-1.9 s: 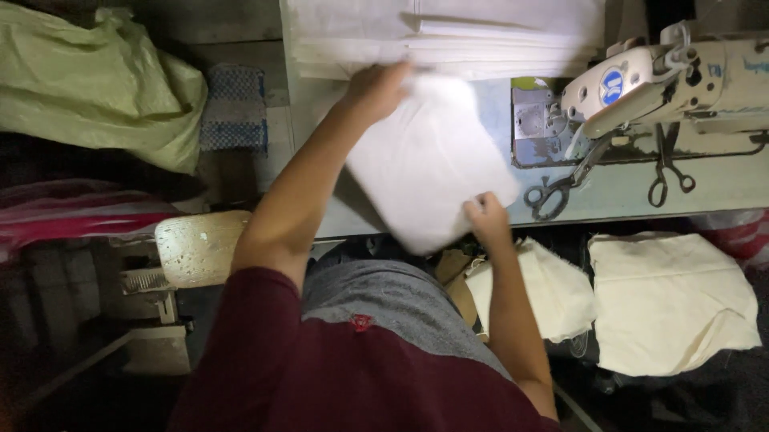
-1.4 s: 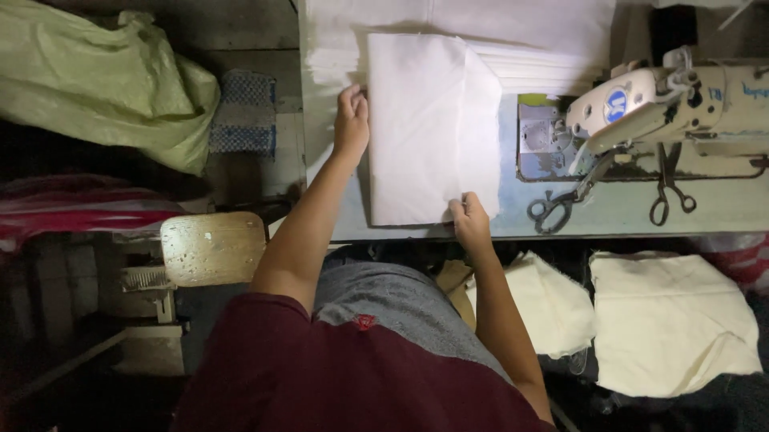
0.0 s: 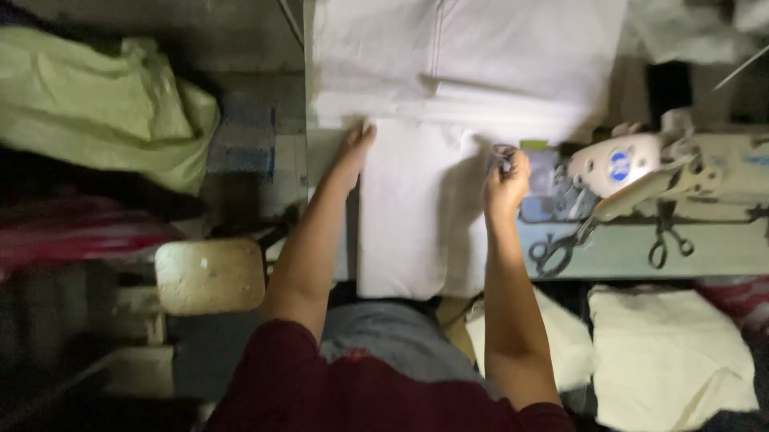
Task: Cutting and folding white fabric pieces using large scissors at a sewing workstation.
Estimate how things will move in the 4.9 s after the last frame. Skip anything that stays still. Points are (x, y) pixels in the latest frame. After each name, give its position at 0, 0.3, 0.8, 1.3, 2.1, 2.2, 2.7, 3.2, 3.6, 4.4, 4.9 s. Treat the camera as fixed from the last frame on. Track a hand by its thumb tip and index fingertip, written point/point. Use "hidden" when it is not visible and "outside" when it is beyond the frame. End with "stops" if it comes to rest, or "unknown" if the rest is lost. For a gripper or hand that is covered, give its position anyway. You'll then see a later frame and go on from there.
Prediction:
white fabric piece: (421, 206) (422, 199) (431, 200) (426, 164) (423, 182) (424, 182) (427, 197) (429, 204) (431, 217) (426, 220) (424, 229)
large tailor's scissors: (574, 240) (574, 240) (574, 240) (574, 238) (529, 290) (507, 310) (456, 310) (458, 301) (456, 290) (456, 273) (462, 255)
left hand: (370, 120)/(361, 121) (373, 110)/(369, 112) (383, 120)/(380, 117) (417, 190)/(414, 194) (425, 263)/(438, 260) (428, 261)/(440, 259) (442, 271)/(446, 274) (445, 288)/(442, 292) (440, 304)/(436, 307) (429, 315)/(426, 315) (424, 320)/(420, 320)
right hand: (492, 165)/(492, 153) (432, 254)/(453, 247) (447, 257)/(443, 248) (558, 258)/(575, 253) (507, 315)/(514, 310) (490, 344)/(489, 338) (434, 355)/(445, 336) (432, 340)/(444, 339) (432, 328)/(440, 327) (440, 302)/(442, 309) (449, 282)/(448, 292)

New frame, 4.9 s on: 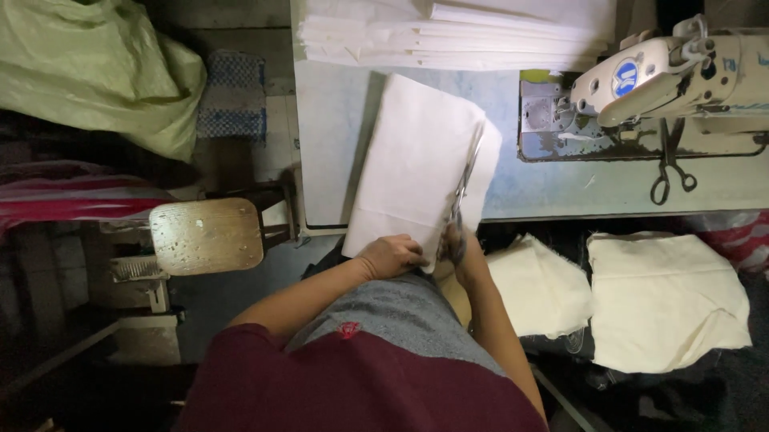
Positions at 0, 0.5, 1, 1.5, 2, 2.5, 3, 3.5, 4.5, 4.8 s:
white fabric piece: (421, 170) (419, 169) (419, 173) (420, 160) (418, 158) (425, 149) (418, 157) (417, 157) (466, 99) (455, 110)
large tailor's scissors: (460, 194) (460, 190) (458, 214) (461, 208) (462, 197) (464, 193) (450, 189) (454, 173) (515, 226) (515, 234)
left hand: (424, 263)/(419, 263) (418, 263)/(419, 259) (421, 188)/(427, 155) (460, 126)/(455, 97) (466, 128)/(482, 108) (407, 140)/(414, 123) (399, 156)/(404, 126) (399, 161)/(403, 130) (463, 140)/(470, 126) (437, 185)/(436, 160)
right hand: (448, 221)/(447, 233) (448, 214)/(445, 227) (438, 249)/(437, 257) (444, 249)/(447, 252) (439, 236)/(445, 242) (439, 229)/(437, 228) (425, 225)/(429, 234) (427, 206)/(434, 219) (477, 240)/(475, 253) (476, 245)/(473, 257)

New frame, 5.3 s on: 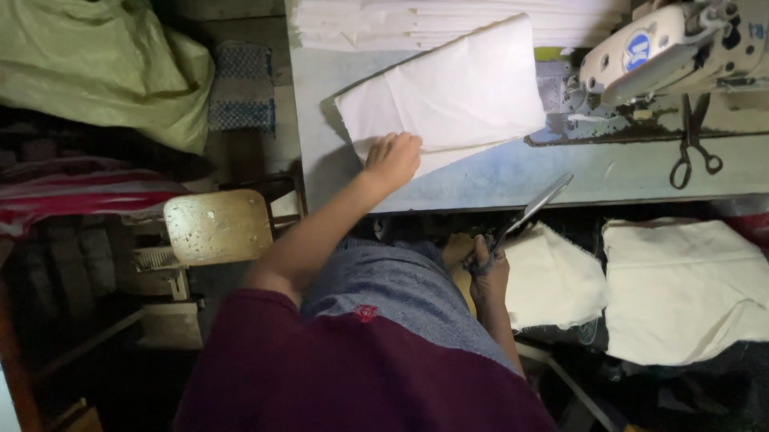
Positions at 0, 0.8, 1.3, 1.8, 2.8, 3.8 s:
white fabric piece: (445, 98) (429, 74) (425, 76) stops
large tailor's scissors: (514, 226) (549, 174) (544, 160) stops
left hand: (415, 154)/(416, 151) (356, 160)/(355, 167) (369, 172)/(371, 184) (367, 186)/(368, 184) (366, 181)/(367, 186) (361, 179)/(364, 181)
right hand: (478, 235)/(481, 247) (518, 193)/(530, 192) (373, 170)/(380, 166) (380, 182)/(385, 179) (377, 186)/(371, 180) (374, 171)/(370, 170)

